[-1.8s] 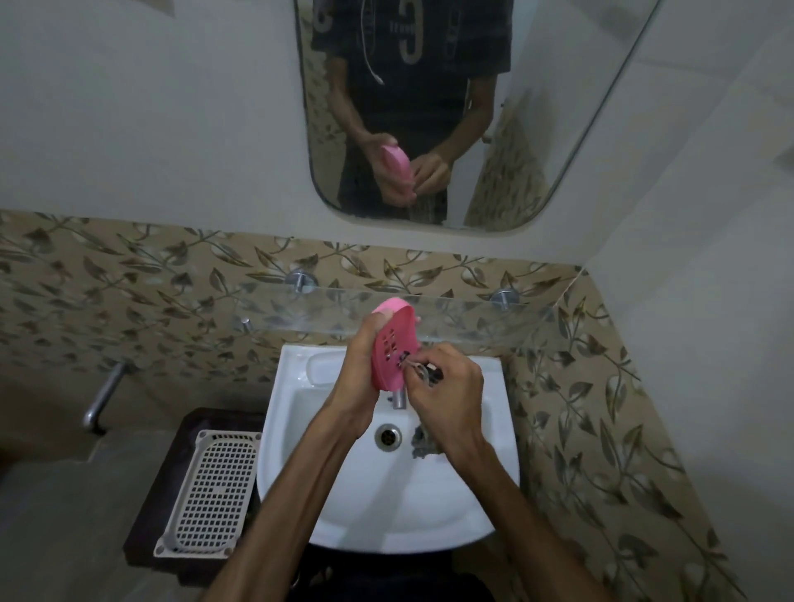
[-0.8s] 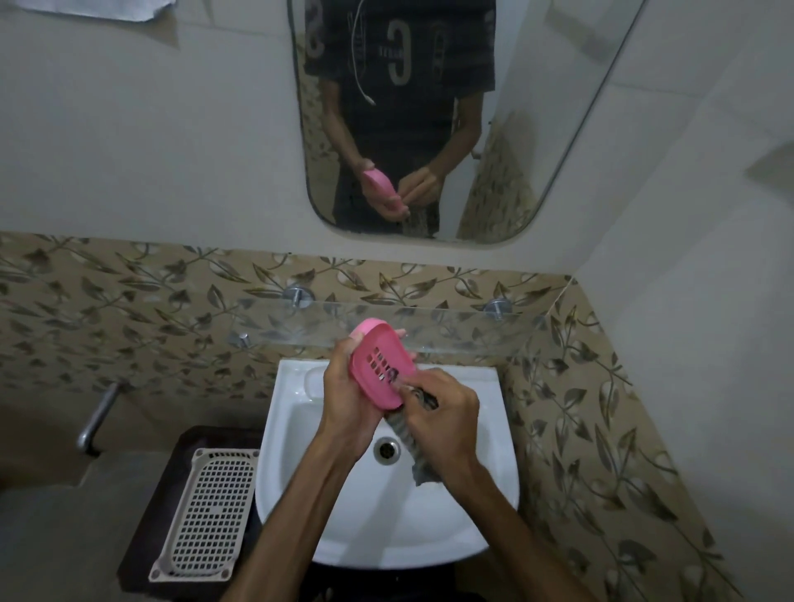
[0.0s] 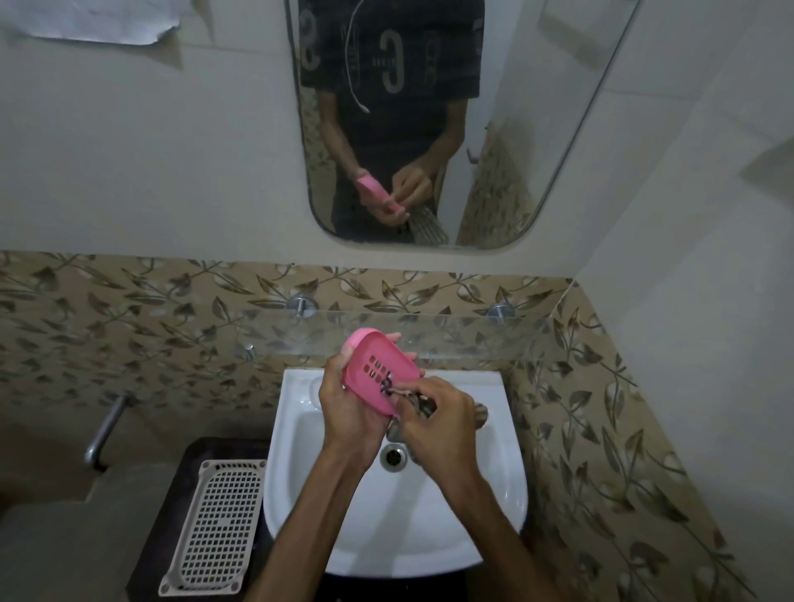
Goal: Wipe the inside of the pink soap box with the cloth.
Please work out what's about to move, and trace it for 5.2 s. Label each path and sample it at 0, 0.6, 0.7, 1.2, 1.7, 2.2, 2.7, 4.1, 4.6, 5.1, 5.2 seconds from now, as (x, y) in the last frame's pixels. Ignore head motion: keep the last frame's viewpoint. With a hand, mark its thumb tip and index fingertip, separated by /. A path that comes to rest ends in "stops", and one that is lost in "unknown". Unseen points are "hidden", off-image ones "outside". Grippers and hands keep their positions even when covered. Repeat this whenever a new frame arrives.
pink slotted soap box: (378, 370) (378, 359) (384, 358) (368, 358) (362, 350) (350, 351) (375, 353) (367, 368) (375, 350) (368, 336) (373, 337)
grey checked cloth: (440, 410) (450, 407) (453, 394) (406, 456) (381, 434) (378, 395) (406, 414) (403, 421) (389, 413) (386, 404) (380, 408)
left hand: (352, 342)/(392, 342) (355, 338)/(389, 331) (360, 335)/(394, 330) (346, 344)/(379, 336) (349, 343)/(384, 338) (338, 337)/(372, 329) (360, 334)/(390, 328) (346, 343)/(376, 340) (376, 331)/(403, 370) (367, 332)/(394, 352) (366, 323)/(381, 351)
right hand: (397, 400)/(394, 384) (412, 372)/(411, 359) (420, 367)/(413, 353) (383, 386)/(381, 375) (361, 368)/(349, 354) (376, 344)/(375, 338) (397, 346)/(396, 335) (401, 379)/(396, 373) (378, 369)/(376, 358) (379, 345)/(380, 337) (378, 358)/(379, 353)

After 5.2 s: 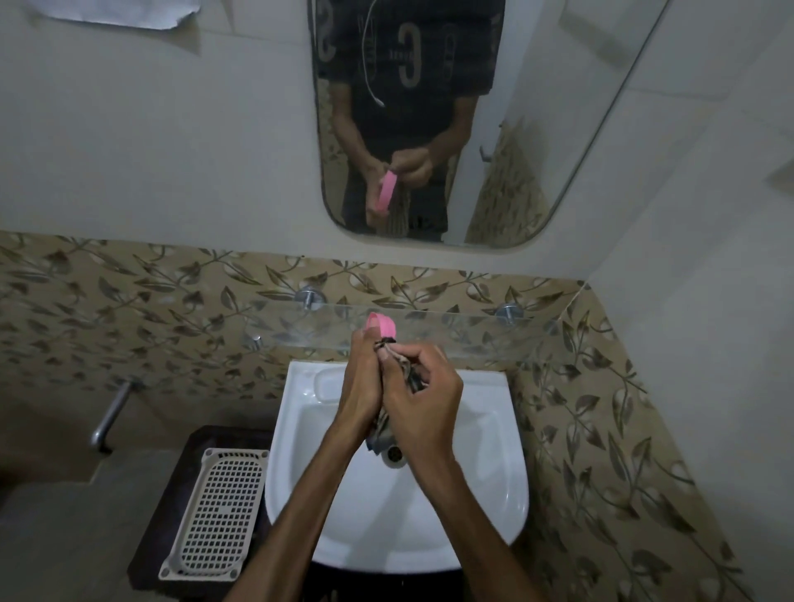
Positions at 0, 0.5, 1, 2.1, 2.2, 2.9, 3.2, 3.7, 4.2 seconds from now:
pink slotted soap box: (382, 333) (385, 343) (395, 356) (400, 381) (398, 380) (389, 375) (386, 372) hidden hidden
grey checked cloth: (387, 403) (393, 419) (408, 432) (404, 419) (391, 412) (391, 406) (422, 381) (397, 364) (396, 390)
left hand: (376, 318)/(389, 347) (385, 326)/(410, 340) (390, 325)/(415, 341) (390, 350)/(396, 359) (390, 344)/(395, 344) (397, 340)/(405, 358) (373, 331)/(400, 356) (394, 344)/(419, 347) (405, 351)/(412, 364)
right hand: (387, 354)/(388, 349) (399, 317)/(396, 316) (406, 329)/(407, 336) (403, 299)/(405, 301) (393, 323)/(396, 325) (390, 329)/(393, 332) (427, 298)/(427, 306) (410, 326)/(414, 303) (403, 334)/(401, 327)

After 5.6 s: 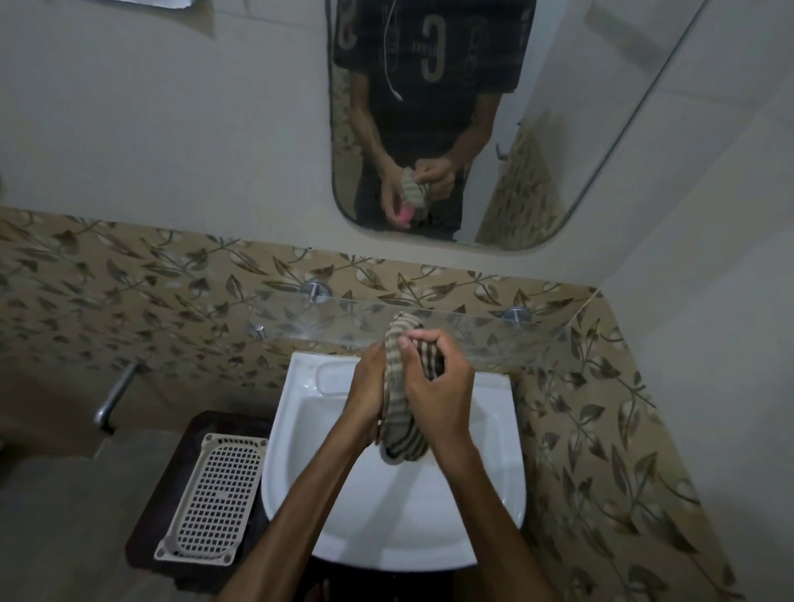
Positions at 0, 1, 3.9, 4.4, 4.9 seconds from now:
grey checked cloth: (403, 391) (419, 405) (377, 416) (385, 429) (386, 419)
left hand: (385, 343)/(404, 351) (381, 306)/(410, 325) unknown
right hand: (405, 341)/(407, 337) (426, 343)/(422, 334) (383, 366)/(387, 366) (389, 385)/(395, 373) (392, 383)/(394, 378)

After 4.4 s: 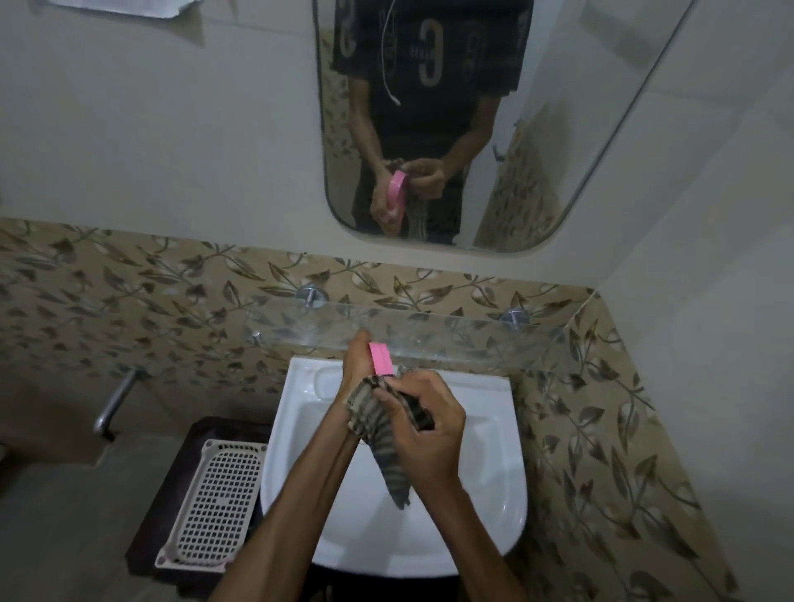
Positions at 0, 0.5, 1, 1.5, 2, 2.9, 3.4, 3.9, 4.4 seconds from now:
pink slotted soap box: hidden (391, 354) (377, 361) (383, 352) (387, 346) (389, 355) (391, 359) (386, 365) (389, 338)
grey checked cloth: (381, 432) (382, 422) (394, 447) (415, 419) (412, 376) (392, 420) (405, 424) (415, 443) (388, 410)
right hand: (385, 388)/(390, 376) (387, 386)/(389, 381) (392, 404)/(395, 395) (434, 358)/(425, 351) (399, 358)/(403, 342) (384, 356)/(386, 344) (395, 343)/(396, 327) (394, 335)/(394, 326) (382, 349)/(383, 343)

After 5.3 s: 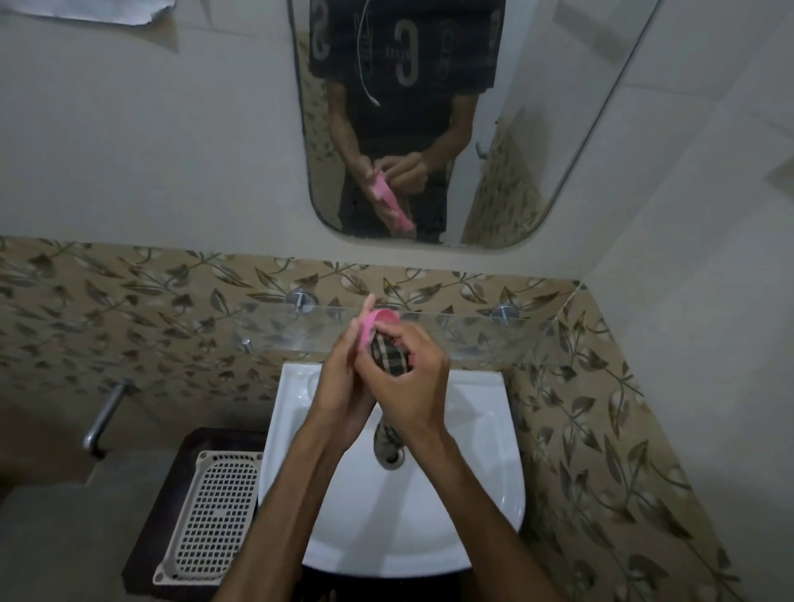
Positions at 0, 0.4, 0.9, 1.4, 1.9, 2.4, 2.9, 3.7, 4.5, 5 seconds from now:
pink slotted soap box: (377, 331) (376, 359) (378, 352) (379, 346) (369, 346) (367, 357) (359, 352) (364, 359) (372, 359) (363, 350)
grey checked cloth: (390, 387) (397, 451) (395, 419) (397, 421) (390, 419) (399, 418) (377, 413) (390, 408) (388, 399) (377, 378)
left hand: (352, 324)/(377, 308) (360, 334)/(396, 351) (364, 336)/(394, 338) (362, 325)/(389, 328) (356, 334)/(385, 337) (354, 339)/(386, 334) (340, 334)/(379, 331) (349, 348)/(379, 337) (378, 369)/(372, 314) (343, 322)/(388, 337)
right hand: (364, 345)/(375, 324) (361, 380)/(359, 362) (388, 342)/(392, 333) (384, 363)/(384, 350) (365, 353)/(362, 350) (365, 366)/(357, 359) (365, 331)/(362, 326) (384, 335)/(382, 335) (393, 324)/(387, 324) (352, 364)/(359, 350)

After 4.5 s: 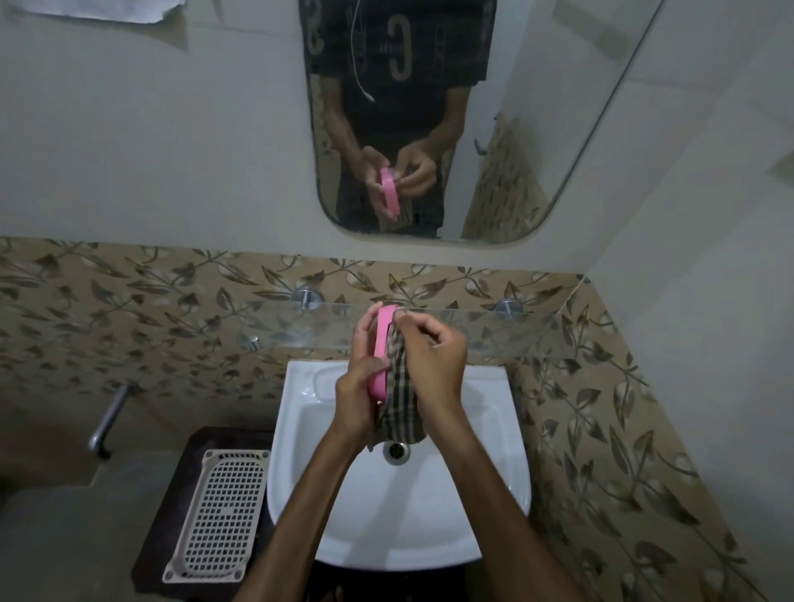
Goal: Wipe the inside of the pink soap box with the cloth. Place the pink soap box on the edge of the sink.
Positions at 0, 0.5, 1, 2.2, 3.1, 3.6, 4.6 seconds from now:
pink slotted soap box: (383, 351) (374, 343) (371, 341) (374, 362) (376, 325) (350, 382) (313, 380)
grey checked cloth: (399, 391) (388, 370) (396, 415) (394, 396) (415, 464) (432, 500) (356, 438)
white soap box: (331, 384) (331, 384) (331, 384) (331, 384) (331, 384) (343, 387) (358, 390)
left hand: (390, 361)/(382, 308) (354, 315)/(397, 330) (351, 311)/(392, 317) (366, 330)/(403, 336) (400, 320)/(386, 318) (389, 389)/(372, 364) (340, 375)/(326, 373)
right hand: (403, 317)/(397, 317) (364, 356)/(371, 343) (370, 360)/(369, 342) (390, 340)/(392, 326) (411, 421)/(410, 422) (425, 457)/(425, 457) (368, 405)/(360, 418)

